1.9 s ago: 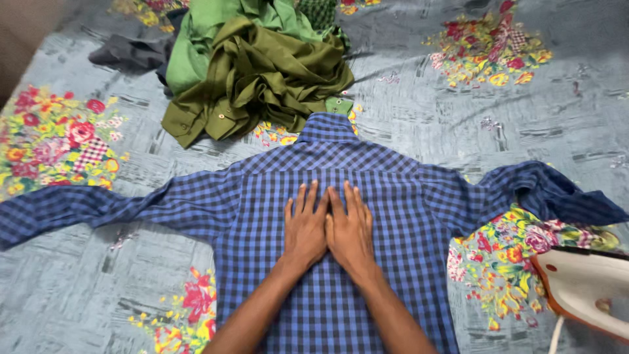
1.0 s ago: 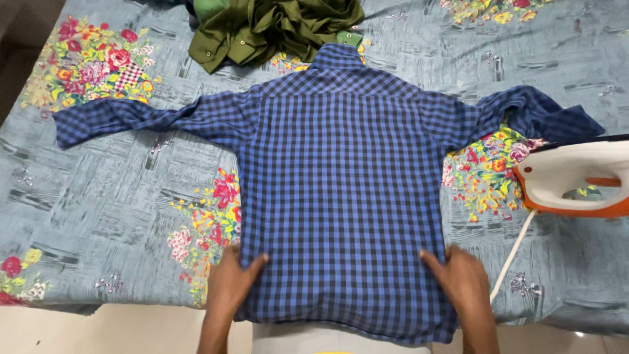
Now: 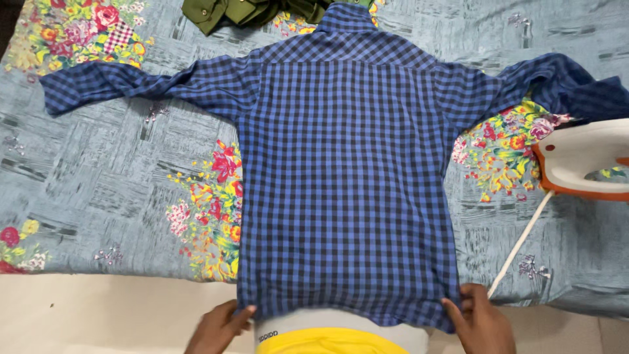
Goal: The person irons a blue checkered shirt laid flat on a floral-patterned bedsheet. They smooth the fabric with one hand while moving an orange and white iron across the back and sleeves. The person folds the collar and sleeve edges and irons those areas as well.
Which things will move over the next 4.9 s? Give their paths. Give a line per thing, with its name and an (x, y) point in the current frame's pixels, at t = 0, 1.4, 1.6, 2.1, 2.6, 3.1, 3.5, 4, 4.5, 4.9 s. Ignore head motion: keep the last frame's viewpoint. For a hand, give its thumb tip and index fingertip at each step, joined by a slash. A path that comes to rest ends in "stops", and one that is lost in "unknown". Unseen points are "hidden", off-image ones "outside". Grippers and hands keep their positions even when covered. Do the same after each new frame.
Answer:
orange and white iron: (590, 157) (590, 157) (590, 157) (590, 157) (612, 144) (570, 152) (517, 157) (499, 161) (388, 159) (370, 155)
left hand: (253, 307)/(251, 310) (371, 249)/(359, 222) (388, 226)/(382, 195) (496, 225)/(514, 198) (603, 197)/(616, 168) (499, 153)/(491, 143) (446, 151)/(441, 144) (451, 167)/(453, 160) (305, 175)/(282, 147) (306, 179)/(280, 149)
right hand: (446, 305)/(466, 293) (403, 231)/(411, 211) (404, 230)/(412, 211) (508, 221)/(521, 200) (591, 192)/(623, 181) (588, 165)/(611, 158) (537, 157)/(561, 143) (511, 155)/(540, 137) (376, 148)/(382, 128) (362, 144)/(364, 127)

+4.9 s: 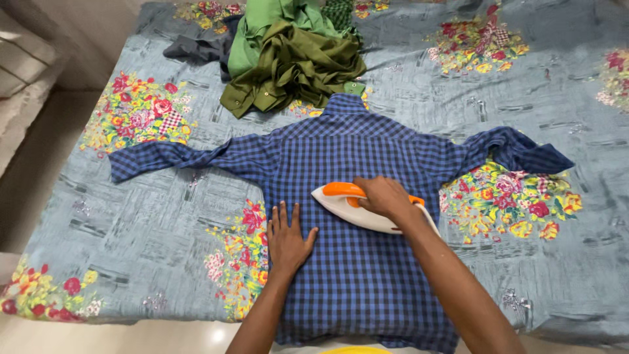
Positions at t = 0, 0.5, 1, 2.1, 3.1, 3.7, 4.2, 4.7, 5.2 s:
orange and white iron: (366, 207) (338, 189) (324, 171) (350, 182) (343, 243) (331, 272) (325, 292) (398, 293) (411, 286)
left hand: (315, 229)/(293, 204) (314, 229)/(288, 205) (311, 229)/(286, 205) (309, 229)/(285, 205) (275, 230)/(265, 213) (279, 238)/(273, 219) (293, 232)/(292, 216) (309, 234)/(303, 213) (347, 246)/(338, 219)
right hand: (358, 198)/(359, 186) (330, 176)/(333, 162) (314, 156)/(321, 142) (344, 175)/(341, 158) (334, 240)/(333, 225) (327, 274)/(320, 261) (325, 303)/(317, 292) (407, 287)/(410, 269) (416, 273)/(426, 248)

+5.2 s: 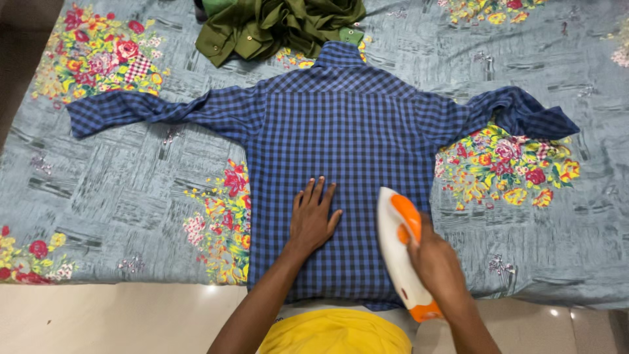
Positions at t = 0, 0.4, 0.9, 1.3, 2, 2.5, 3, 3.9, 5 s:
orange and white iron: (406, 252) (432, 260) (384, 198) (406, 183) (394, 159) (411, 139) (425, 132) (385, 118) (343, 101)
left hand: (341, 211)/(332, 183) (346, 211)/(335, 182) (353, 188)/(349, 160) (354, 187)/(350, 158) (356, 187)/(351, 157) (354, 188)/(350, 160) (352, 187)/(349, 159) (346, 141)/(334, 114) (330, 135)/(324, 107)
right hand: (411, 239)/(424, 213) (432, 244)/(449, 217) (385, 176)/(400, 154) (410, 157)/(428, 142) (394, 134)/(409, 116) (415, 116)/(431, 105) (428, 104)/(444, 93) (388, 99)/(402, 77) (341, 81)/(348, 60)

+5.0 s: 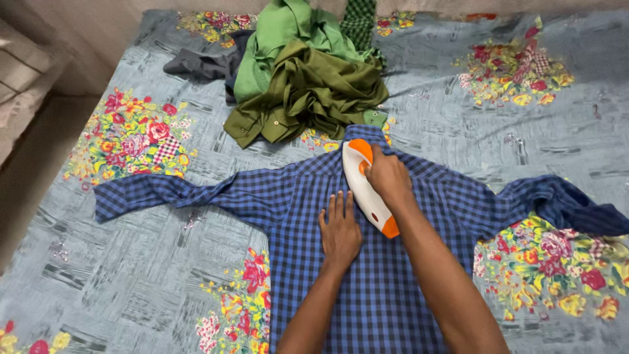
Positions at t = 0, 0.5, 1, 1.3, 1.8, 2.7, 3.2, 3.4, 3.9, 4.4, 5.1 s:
orange and white iron: (369, 187) (383, 174) (393, 166) (400, 171) (374, 179) (346, 205) (337, 215) (339, 221) (447, 303) (415, 328) outside
left hand: (354, 220)/(348, 192) (356, 221)/(352, 194) (357, 222)/(352, 193) (353, 220)/(346, 189) (365, 230)/(356, 197) (287, 197)/(275, 177) (282, 197)/(276, 178) (282, 196)/(276, 178) (282, 196)/(274, 178) (370, 275)/(370, 245) (351, 278)/(347, 251)
right hand: (367, 167)/(374, 146) (381, 152)/(391, 135) (397, 144)/(409, 129) (399, 147)/(411, 129) (370, 156)/(379, 137) (340, 193)/(335, 166) (332, 207)/(323, 180) (337, 214)/(327, 187) (447, 288)/(446, 255) (417, 304)/(424, 268) outside/(478, 311)

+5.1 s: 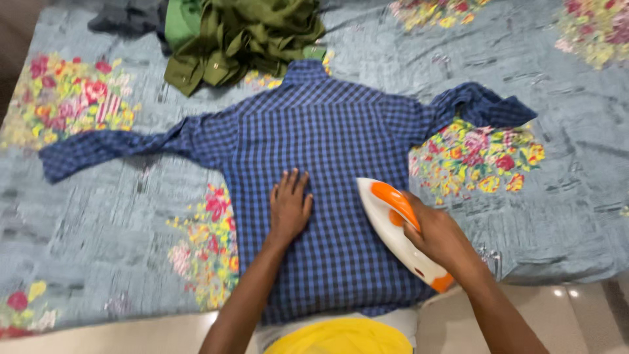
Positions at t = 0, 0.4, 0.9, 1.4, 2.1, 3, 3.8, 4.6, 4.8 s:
orange and white iron: (401, 232) (358, 226) (329, 258) (318, 282) (285, 240) (269, 199) (271, 148) (292, 131) (311, 136)
left hand: (311, 194)/(304, 172) (278, 203)/(276, 187) (277, 202)/(276, 187) (254, 204)/(255, 185) (233, 201)/(232, 181) (216, 184)/(211, 161) (236, 142)/(217, 122) stops
right hand: (407, 224)/(406, 190) (352, 229)/(335, 204) (322, 268)/(303, 245) (312, 286)/(292, 261) (278, 240)/(262, 221) (261, 187)/(257, 160) (268, 128)/(262, 105) (293, 113)/(285, 89) (314, 116)/(308, 94)

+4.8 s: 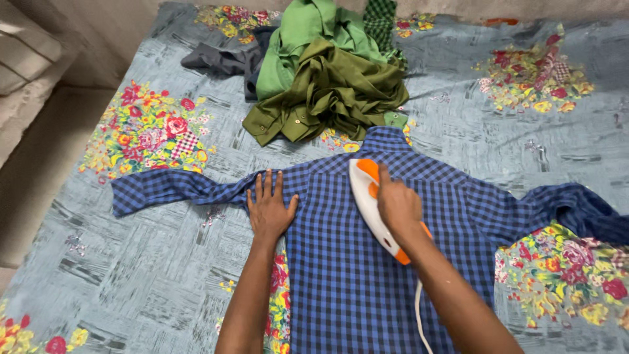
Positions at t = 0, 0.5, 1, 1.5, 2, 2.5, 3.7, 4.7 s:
orange and white iron: (381, 209) (433, 217) (465, 217) (474, 237) (530, 250) (509, 293) outside (392, 308)
left hand: (296, 196)/(279, 171) (296, 196)/(279, 170) (295, 197)/(278, 171) (424, 226)/(431, 198) (445, 232)/(444, 203) (442, 226)/(444, 204) (374, 265)/(369, 239) (330, 260)/(319, 234)
right hand: (389, 189)/(385, 163) (443, 194)/(449, 171) (481, 196)/(487, 177) (486, 216)/(488, 187) (546, 229)/(554, 201) (521, 270)/(532, 236) outside/(492, 315) (391, 286)/(395, 254)

